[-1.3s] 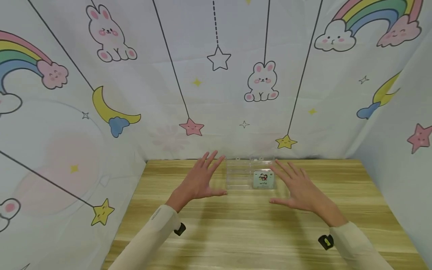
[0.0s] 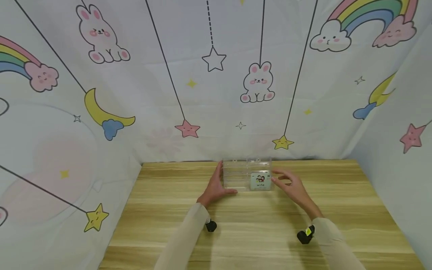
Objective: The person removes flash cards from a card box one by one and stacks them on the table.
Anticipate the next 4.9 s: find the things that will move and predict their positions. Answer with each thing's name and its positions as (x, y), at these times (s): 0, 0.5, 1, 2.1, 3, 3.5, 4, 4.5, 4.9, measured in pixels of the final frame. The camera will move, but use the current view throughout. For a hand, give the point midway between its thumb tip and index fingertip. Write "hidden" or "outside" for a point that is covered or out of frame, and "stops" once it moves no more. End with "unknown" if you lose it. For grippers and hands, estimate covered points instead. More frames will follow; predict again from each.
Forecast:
right hand: (268, 174) (267, 176) (267, 176) (266, 177) (264, 179) (263, 181) (259, 181) (261, 174) (264, 178)

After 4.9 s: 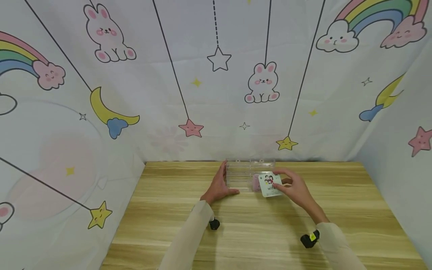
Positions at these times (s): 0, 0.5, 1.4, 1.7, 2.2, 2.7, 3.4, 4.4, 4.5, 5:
pale green 'wife' flash card: (270, 184) (276, 197) (279, 212) (279, 214) stops
right hand: (268, 178) (273, 191) (275, 206) (275, 207) (275, 209) (275, 208) (272, 186) (266, 180) (266, 181) (263, 184)

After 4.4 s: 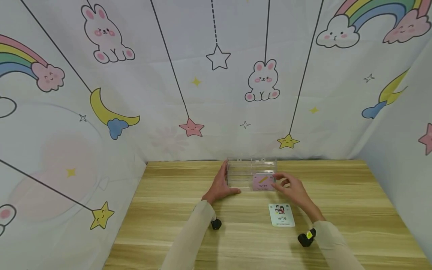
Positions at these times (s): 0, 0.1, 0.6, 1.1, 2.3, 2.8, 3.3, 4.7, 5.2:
pink 'ruler' flash card: (263, 181) (263, 181) (262, 182) (264, 180) (280, 187) (284, 201) (284, 212) (282, 214) (282, 215)
right hand: (268, 180) (268, 180) (265, 183) (264, 178) (277, 182) (280, 194) (280, 203) (278, 207) (278, 208)

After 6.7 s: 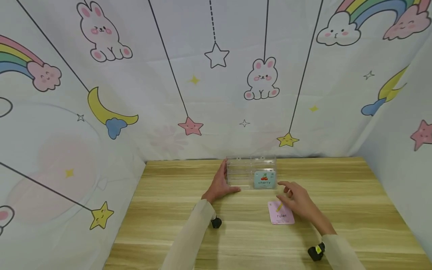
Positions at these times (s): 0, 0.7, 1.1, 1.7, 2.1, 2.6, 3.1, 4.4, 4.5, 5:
light blue 'cherry' flash card: (265, 179) (265, 179) (264, 180) (264, 180) (263, 180) (263, 180) (262, 180) (272, 180) (273, 181) (278, 187)
right hand: (273, 189) (269, 179) (268, 179) (268, 179) (268, 179) (266, 179) (263, 179) (269, 174) (270, 175) (275, 183)

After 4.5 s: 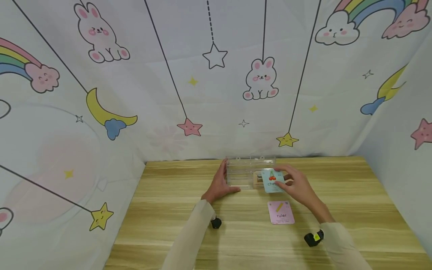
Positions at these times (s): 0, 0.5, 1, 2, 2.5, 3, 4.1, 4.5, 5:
light blue 'cherry' flash card: (273, 181) (278, 187) (282, 198) (281, 208) stops
right hand: (269, 175) (274, 183) (278, 192) (278, 201) (278, 202) (277, 203) (277, 206) (277, 205) (278, 201)

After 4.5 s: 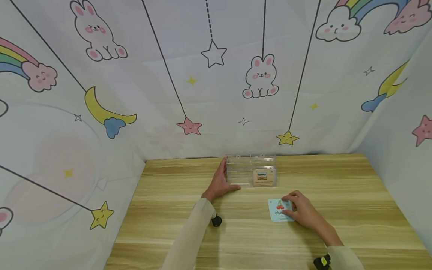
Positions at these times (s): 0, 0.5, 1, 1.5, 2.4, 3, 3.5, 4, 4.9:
right hand: (277, 204) (278, 199) (274, 185) (269, 176) (267, 173) stops

